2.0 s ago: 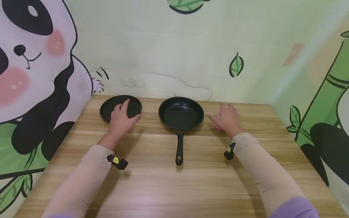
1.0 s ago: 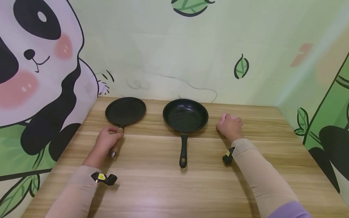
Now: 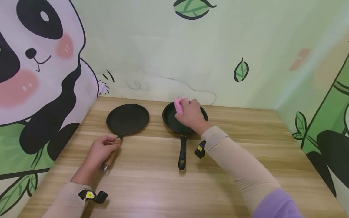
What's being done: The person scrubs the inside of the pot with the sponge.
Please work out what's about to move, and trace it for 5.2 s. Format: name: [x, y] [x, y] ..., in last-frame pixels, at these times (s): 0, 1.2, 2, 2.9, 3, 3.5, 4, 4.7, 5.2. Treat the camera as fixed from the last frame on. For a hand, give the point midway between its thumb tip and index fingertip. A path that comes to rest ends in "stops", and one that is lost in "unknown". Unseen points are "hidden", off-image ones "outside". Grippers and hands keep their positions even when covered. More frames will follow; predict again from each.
pink sponge: [179, 105] [115, 136] [115, 119] [141, 111] [141, 111] [143, 113] [144, 117] [144, 124] [135, 132]
flat black pan with wooden handle: [128, 119] [132, 125] [133, 128] [134, 129] [133, 129] [130, 128] stops
left hand: [121, 140] [122, 149] [121, 150] [119, 150] stops
right hand: [177, 108] [120, 140] [118, 123] [140, 114] [140, 113] [143, 115] [146, 120] [145, 127] [136, 136]

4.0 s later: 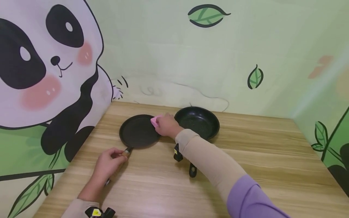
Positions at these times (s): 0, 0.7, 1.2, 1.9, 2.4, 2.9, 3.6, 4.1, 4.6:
pink sponge: [155, 122] [155, 128] [146, 136] [135, 138] [131, 138] [127, 132] [129, 125] [140, 121] [142, 123]
right hand: [157, 124] [156, 132] [148, 141] [139, 141] [135, 139] [131, 134] [132, 127] [143, 124] [145, 125]

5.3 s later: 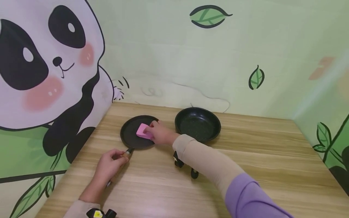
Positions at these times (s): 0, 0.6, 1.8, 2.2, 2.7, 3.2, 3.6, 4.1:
pink sponge: [144, 131] [137, 136] [137, 125] [139, 135] [144, 129] [143, 123] [136, 127] [130, 135]
right hand: [148, 133] [140, 138] [141, 127] [144, 136] [149, 130] [147, 124] [141, 128] [135, 136]

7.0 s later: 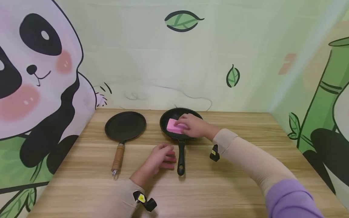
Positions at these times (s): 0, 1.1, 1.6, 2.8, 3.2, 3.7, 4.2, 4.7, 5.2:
pink sponge: [175, 126] [162, 129] [159, 119] [188, 110] [195, 116] [196, 125] [187, 133] [184, 135] [180, 135]
left hand: [171, 144] [182, 150] [182, 152] [181, 152] stops
right hand: [176, 127] [165, 129] [161, 120] [187, 112] [194, 117] [195, 126] [187, 134] [183, 133] [179, 132]

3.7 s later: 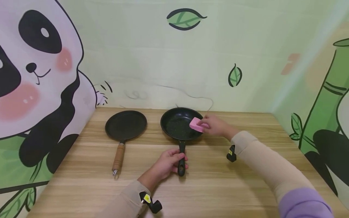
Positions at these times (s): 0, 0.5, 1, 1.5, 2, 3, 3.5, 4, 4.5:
pink sponge: [197, 125] [188, 132] [185, 135] [181, 135] [170, 131] [168, 122] [171, 118] [175, 115] [182, 113]
right hand: [196, 126] [189, 133] [185, 132] [180, 131] [170, 130] [166, 122] [171, 121] [175, 118] [184, 114]

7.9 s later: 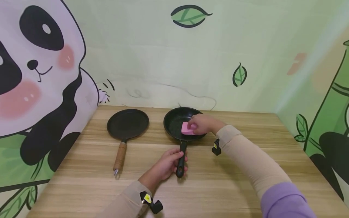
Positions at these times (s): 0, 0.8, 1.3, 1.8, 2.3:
pink sponge: [188, 128] [183, 129] [173, 128] [171, 124] [173, 121]
right hand: [188, 129] [182, 129] [174, 129] [171, 125] [172, 121]

